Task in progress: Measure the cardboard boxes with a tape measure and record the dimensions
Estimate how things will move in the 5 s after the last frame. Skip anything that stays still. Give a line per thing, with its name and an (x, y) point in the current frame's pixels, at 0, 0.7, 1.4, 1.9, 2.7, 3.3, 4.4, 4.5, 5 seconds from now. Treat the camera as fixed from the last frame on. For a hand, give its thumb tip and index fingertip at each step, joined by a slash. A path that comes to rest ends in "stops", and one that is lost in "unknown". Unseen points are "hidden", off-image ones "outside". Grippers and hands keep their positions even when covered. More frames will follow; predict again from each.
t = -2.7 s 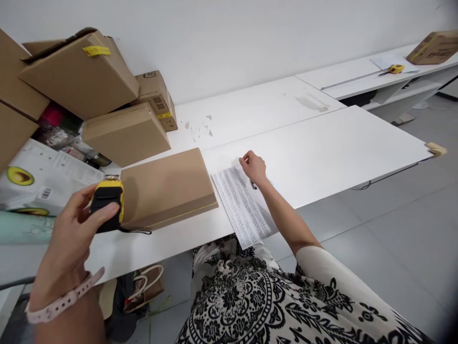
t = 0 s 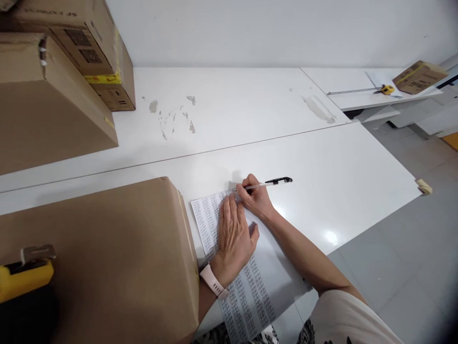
black and clear pen: (265, 183) (266, 182) (266, 182) (267, 182) (267, 181) (268, 180) (269, 180) (273, 180) (255, 199)
left hand: (253, 222)/(241, 198) (252, 222)/(241, 200) (253, 222)/(240, 201) (253, 222)/(240, 201) (253, 222)/(240, 201) (253, 222)/(241, 201) (253, 222)/(241, 201) (253, 222)/(241, 202) (259, 231)/(256, 212)
right hand: (236, 186)/(245, 191) (238, 185)/(246, 190) (239, 185)/(247, 190) (239, 185)/(248, 189) (240, 185)/(248, 189) (240, 185)/(249, 189) (241, 184)/(249, 188) (243, 180)/(250, 186) (250, 184)/(234, 183)

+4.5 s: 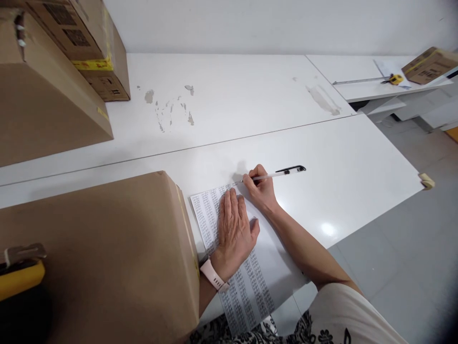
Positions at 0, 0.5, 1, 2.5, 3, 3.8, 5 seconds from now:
yellow and black tape measure: (19, 302) (19, 302) outside hidden outside outside outside
black and clear pen: (275, 174) (254, 193) (262, 234) stops
left hand: (253, 217)/(241, 196) (259, 226)/(257, 207) outside unknown
right hand: (243, 174)/(251, 181) (251, 179)/(234, 177) (323, 169)/(324, 146) (232, 296)/(234, 234) (172, 268)/(190, 243) (157, 283)/(182, 248) (71, 181)/(91, 187)

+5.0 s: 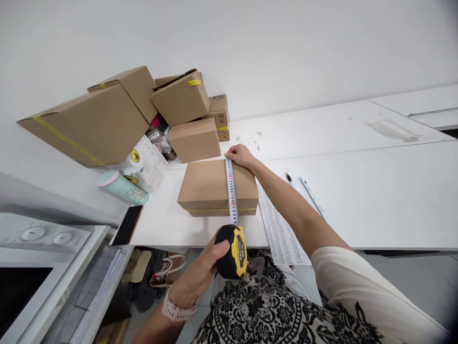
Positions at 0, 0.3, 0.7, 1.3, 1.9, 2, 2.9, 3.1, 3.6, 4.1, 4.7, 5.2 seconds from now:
yellow and black tape measure: (231, 252) (225, 256) (224, 255) (225, 254) (186, 244) (173, 237) (172, 225) (177, 255) (216, 307) (229, 309) stops
cardboard box with yellow tape strip: (218, 188) (218, 188) (218, 188) (218, 188) (218, 188) (218, 188) (226, 193) (220, 192) (218, 198) stops
left hand: (227, 239)/(238, 233) (221, 245)/(230, 232) (220, 243)/(227, 231) (219, 244)/(226, 230) (175, 251)/(180, 220) (164, 242)/(165, 218) (160, 229)/(168, 203) (155, 254)/(174, 217) (204, 284)/(221, 254) (214, 282)/(230, 259) stops
right hand: (226, 155)/(228, 159) (226, 157)/(230, 160) (226, 158)/(229, 161) (226, 157)/(230, 160) (281, 142)/(269, 141) (285, 171)/(276, 168) (264, 182)/(261, 175) (258, 182)/(257, 172) (226, 154)/(221, 157) (219, 165)/(221, 168) stops

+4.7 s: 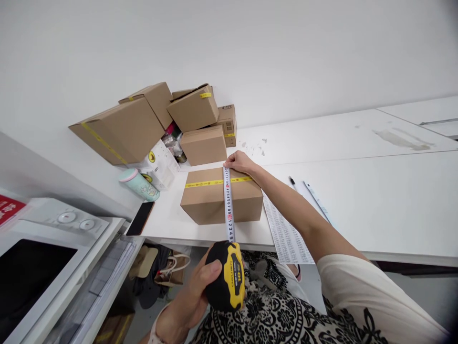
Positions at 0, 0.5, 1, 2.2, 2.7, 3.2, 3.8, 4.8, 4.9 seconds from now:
yellow and black tape measure: (225, 275) (226, 276) (221, 277) (172, 229) (187, 192) (196, 169) (210, 175) stops
black and clear pen: (293, 182) (293, 182) (293, 182) (293, 182) (293, 182) (299, 169) (304, 163) (311, 171) (311, 172)
cardboard box with yellow tape strip: (221, 195) (221, 195) (221, 195) (221, 195) (213, 188) (219, 184) stops
left hand: (212, 259)/(228, 245) (212, 259)/(227, 244) (213, 266)/(224, 240) (168, 230)/(169, 209) unknown
right hand: (224, 166)/(226, 168) (224, 166)/(226, 168) (226, 152)/(229, 157) (266, 209)/(269, 194) (248, 178)/(251, 172) (288, 172)/(288, 173) (301, 171)/(296, 168) (290, 175)/(298, 180) (290, 176)/(299, 181)

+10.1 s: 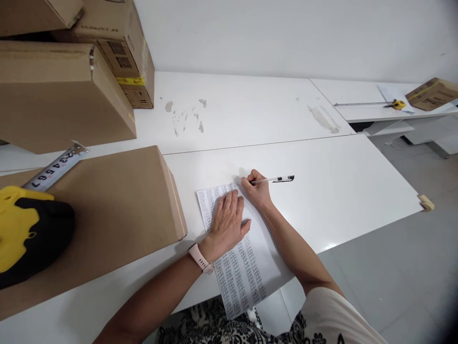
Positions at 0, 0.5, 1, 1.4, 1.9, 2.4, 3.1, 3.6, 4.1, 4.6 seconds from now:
yellow and black tape measure: (33, 233) (33, 233) (33, 233) (33, 233) (22, 217) (47, 211) (54, 211) outside outside outside
black and clear pen: (269, 180) (269, 179) (275, 186) (238, 198) stops
left hand: (249, 218)/(241, 198) (249, 218)/(242, 198) (248, 217)/(242, 197) (229, 321)/(229, 290) (32, 268)/outside unknown
right hand: (243, 180)/(251, 184) (243, 180)/(251, 184) (245, 172)/(251, 177) (250, 181)/(240, 165) (179, 255)/(166, 222) (207, 224)/(199, 200) (108, 203)/(114, 187) (116, 195)/(117, 182) stops

